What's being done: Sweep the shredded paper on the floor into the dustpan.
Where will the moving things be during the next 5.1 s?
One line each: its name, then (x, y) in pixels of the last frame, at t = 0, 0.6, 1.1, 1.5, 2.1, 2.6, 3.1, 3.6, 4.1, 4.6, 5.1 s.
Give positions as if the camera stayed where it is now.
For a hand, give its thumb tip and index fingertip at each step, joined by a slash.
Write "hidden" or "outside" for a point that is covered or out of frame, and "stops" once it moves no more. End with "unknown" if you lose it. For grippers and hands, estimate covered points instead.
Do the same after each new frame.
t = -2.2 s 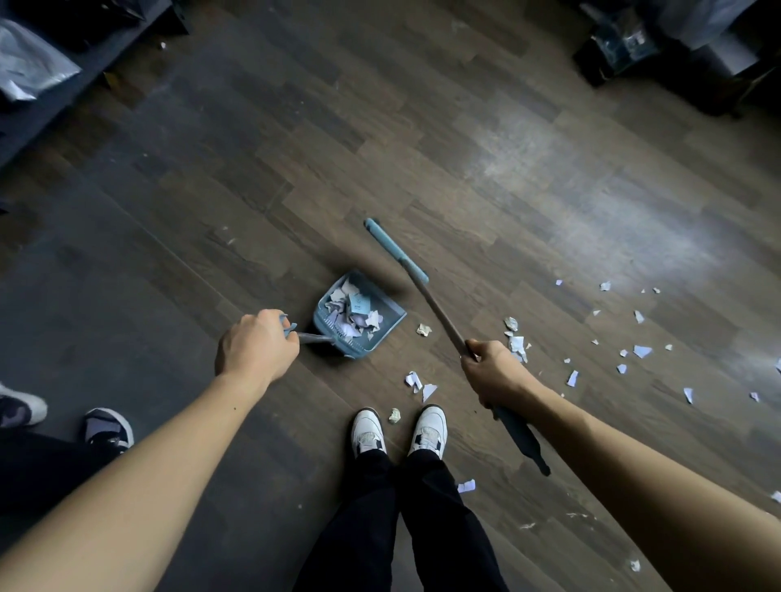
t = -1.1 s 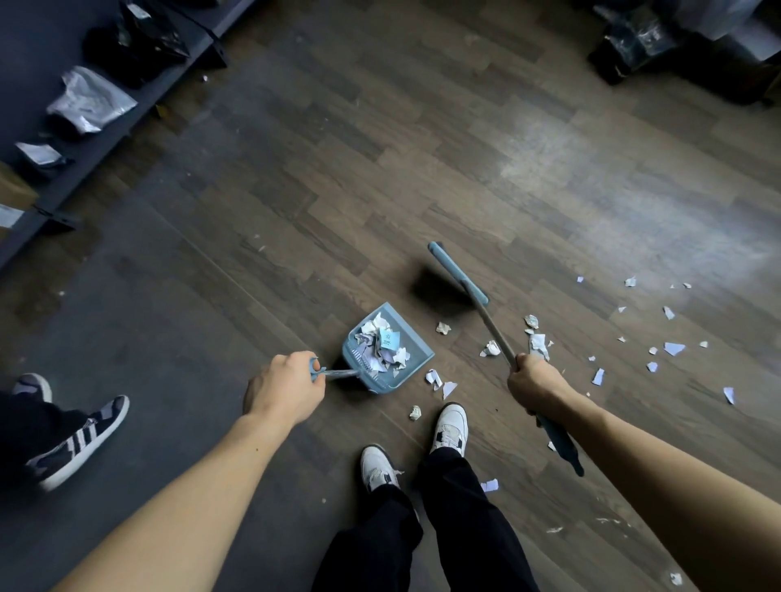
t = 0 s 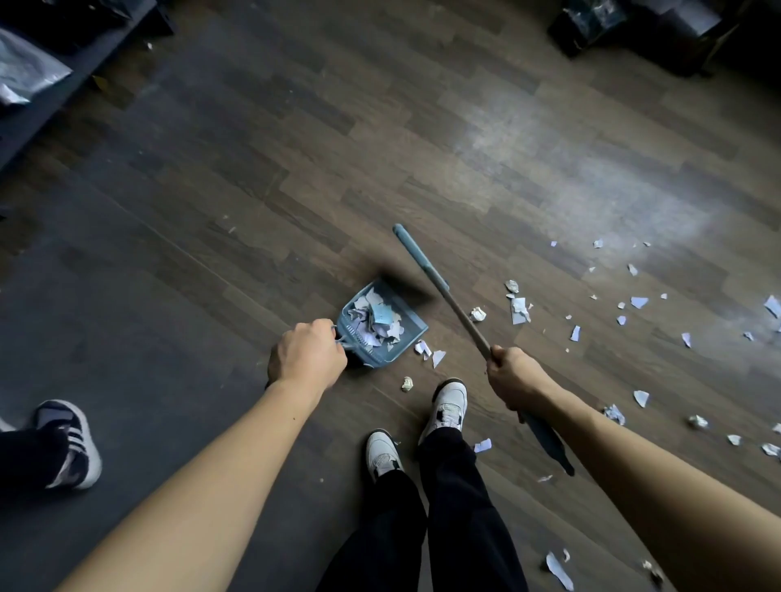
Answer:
blue long-handled dustpan: (381, 323) (387, 336) (469, 352) (485, 357) (483, 356) (480, 359) (494, 362) (555, 344) (562, 326) (567, 320) (564, 327)
blue broom: (461, 315) (480, 335) (562, 342) (552, 359) (531, 368) (531, 369) (577, 369) (647, 353) (639, 304) (617, 332) (597, 344)
left hand: (332, 337)/(330, 336) (332, 346)/(331, 344) (421, 363)/(415, 353) (444, 365)/(440, 358) (438, 361)/(434, 354) (435, 365)/(430, 358) (444, 370)/(438, 363) (505, 340)/(498, 333) (521, 320)/(511, 315) stops
right hand: (493, 358)/(487, 367) (512, 388)/(500, 390) (592, 393)/(580, 396) (581, 404)/(571, 409) (563, 414)/(551, 418) (561, 417)/(549, 422) (615, 425)/(596, 426) (673, 415)/(653, 410) (666, 359)/(648, 355) (666, 376)/(648, 378) (636, 390)/(616, 389)

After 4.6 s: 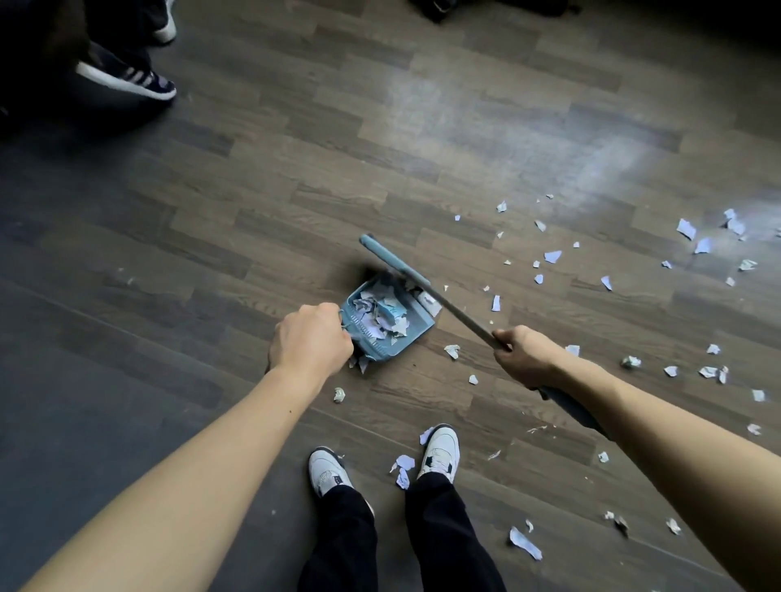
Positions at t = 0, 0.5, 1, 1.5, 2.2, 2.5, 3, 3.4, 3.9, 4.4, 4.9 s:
blue long-handled dustpan: (387, 317) (384, 325) (385, 326) (387, 328) (382, 340) (367, 368) (268, 486) (233, 566) (242, 555) (243, 547) (246, 555)
blue broom: (456, 312) (439, 330) (475, 316) (457, 349) (444, 359) (451, 365) (383, 427) (361, 500) (356, 463) (336, 503) (335, 514)
left hand: (337, 324)/(333, 321) (336, 328)/(334, 324) (336, 328)/(333, 322) (338, 331)/(336, 327) (324, 348)/(324, 347) (294, 398)/(291, 389) (165, 542)/(166, 531) outside outside/(174, 576) (187, 580)/(187, 568) (183, 586)/(184, 582)
right hand: (505, 349)/(494, 353) (480, 370)/(466, 372) (508, 365)/(499, 365) (501, 395)/(484, 393) (481, 410)/(470, 411) (491, 417)/(478, 416) (429, 487)/(421, 478) (398, 566)/(394, 555) (399, 529)/(397, 516) (382, 550)/(379, 547) (377, 565)/(373, 564)

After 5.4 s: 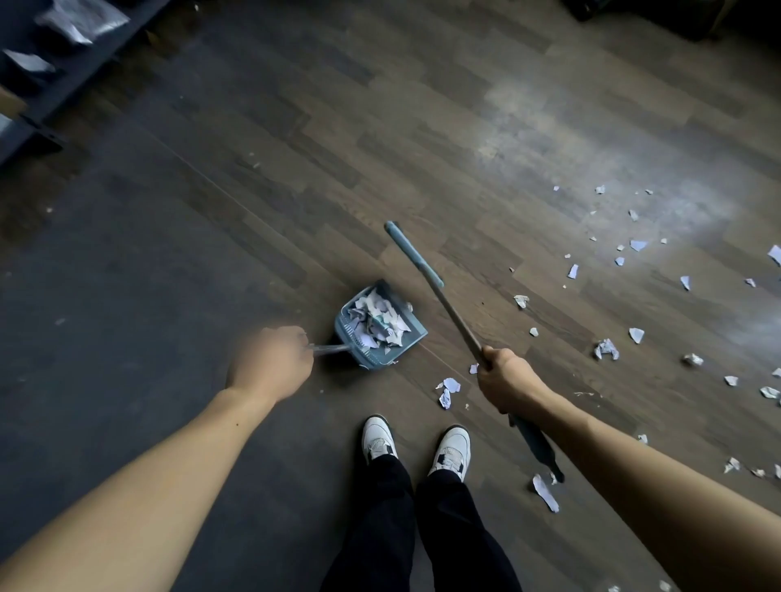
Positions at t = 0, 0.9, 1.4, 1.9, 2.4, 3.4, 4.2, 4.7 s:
blue long-handled dustpan: (379, 326) (364, 349) (352, 362) (301, 406) (317, 458) (328, 470) (395, 459) (403, 453)
blue broom: (455, 317) (429, 356) (421, 376) (406, 394) (425, 403) (400, 465) (530, 451) (479, 471)
left hand: (306, 346)/(305, 344) (304, 362)/(303, 358) (301, 368)/(297, 366) (214, 428)/(215, 428) (250, 487)/(252, 477) (270, 491)/(270, 484) (334, 467)/(335, 456) (348, 456)/(346, 444)
right hand: (486, 364)/(478, 365) (463, 392)/(461, 401) (455, 419)/(447, 424) (431, 460)/(420, 451) (449, 466)/(447, 462) (433, 524)/(424, 520) (546, 529)/(534, 516) (510, 537)/(497, 536)

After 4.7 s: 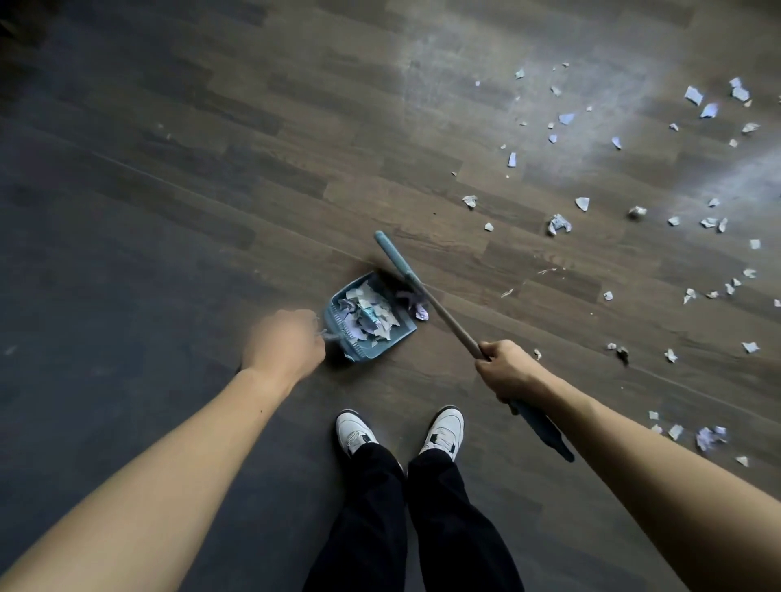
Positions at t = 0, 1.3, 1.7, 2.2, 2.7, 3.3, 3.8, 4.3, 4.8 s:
blue long-handled dustpan: (369, 317) (359, 350) (359, 361) (352, 364) (355, 366) (376, 374) (519, 414) (631, 447) (606, 448)
blue broom: (447, 317) (494, 349) (445, 373) (427, 369) (369, 409) (438, 407) (628, 429) (756, 406) (690, 437)
left hand: (313, 330)/(311, 325) (285, 360)/(286, 356) (295, 369)/(296, 363) (294, 370)/(293, 367) (293, 371)/(293, 367) (302, 383)/(304, 378) (453, 434)/(445, 425) (582, 480)/(568, 469) (567, 499)/(555, 491)
right hand: (487, 362)/(476, 368) (520, 412)/(508, 407) (472, 434)/(459, 429) (455, 426)/(446, 427) (401, 461)/(394, 467) (472, 471)/(466, 484) (660, 507)/(640, 504) outside/(779, 476) (749, 505)/(725, 504)

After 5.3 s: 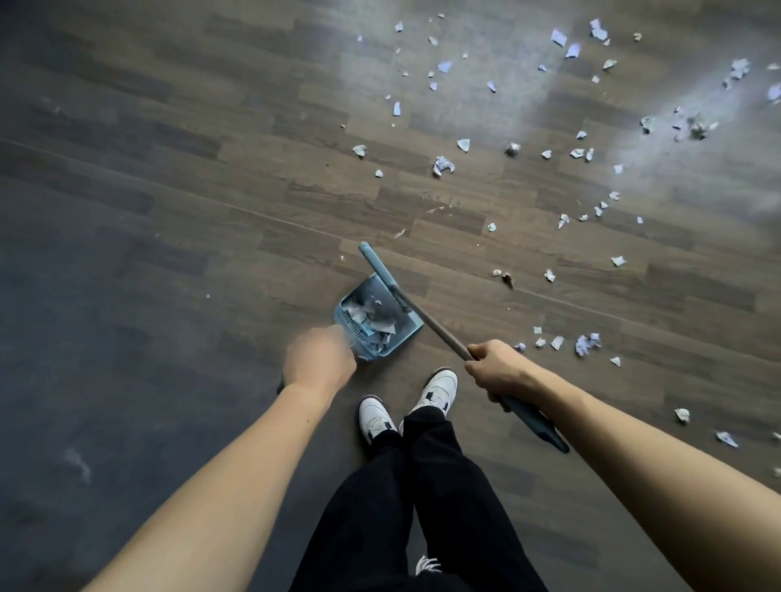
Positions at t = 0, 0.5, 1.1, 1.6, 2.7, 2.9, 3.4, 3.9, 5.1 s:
blue long-handled dustpan: (377, 317) (390, 314) (474, 279) (537, 265) (566, 267) (563, 269) (554, 275) (570, 278) (670, 286)
blue broom: (432, 323) (445, 317) (581, 261) (644, 249) (613, 290) (624, 274) (606, 293) (669, 264) (716, 293)
left hand: (343, 342)/(338, 340) (347, 347)/(344, 343) (425, 321)/(419, 318) (498, 281)/(489, 279) (527, 281)/(516, 279) (525, 285)/(513, 281) (522, 286)/(510, 281) (532, 293)/(521, 290) (634, 297)/(620, 296)
right hand: (479, 366)/(470, 374) (477, 361)/(466, 366) (620, 314)/(599, 316) (678, 303)/(668, 302) (658, 330)/(648, 336) (664, 316)/(652, 323) (652, 336)/(634, 342) (707, 316)/(688, 320) (770, 336)/(752, 341)

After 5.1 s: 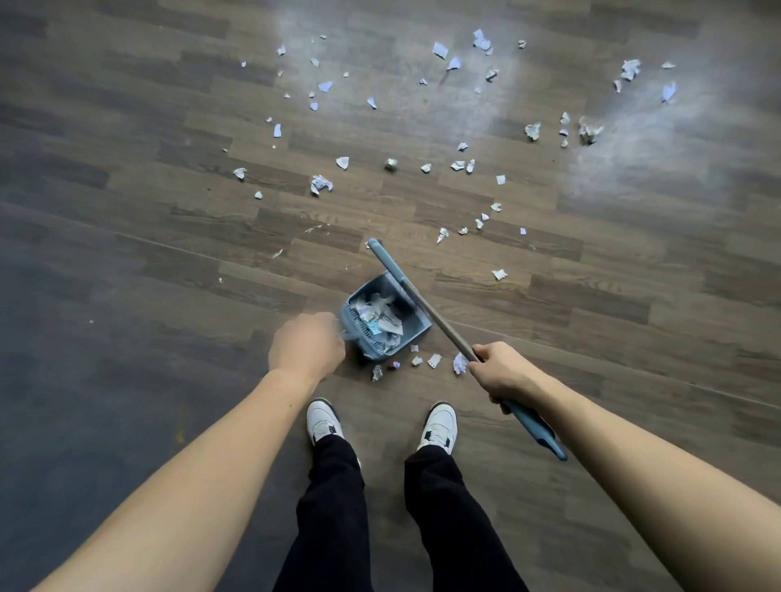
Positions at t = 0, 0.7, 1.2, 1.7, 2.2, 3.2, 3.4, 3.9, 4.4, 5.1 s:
blue long-handled dustpan: (383, 317) (379, 334) (314, 412) (307, 505) (333, 511) (340, 531) (336, 542) (325, 554) (323, 555) (334, 543)
blue broom: (439, 322) (428, 330) (406, 346) (405, 392) (432, 400) (400, 492) (395, 470) (377, 525) (388, 496) (393, 490)
left hand: (332, 331)/(330, 329) (316, 359)/(315, 357) (244, 474)/(244, 470) (254, 569)/(256, 562) (282, 571)/(284, 561) outside/(292, 579) outside outside outside outside
right hand: (484, 369)/(471, 374) (473, 378)/(461, 382) (457, 395)/(447, 401) (451, 440)/(445, 439) (474, 442)/(472, 439) (456, 518)/(455, 533) (450, 502)/(445, 509) (431, 542)/(430, 563) (436, 528)/(432, 530) (439, 527)/(432, 525)

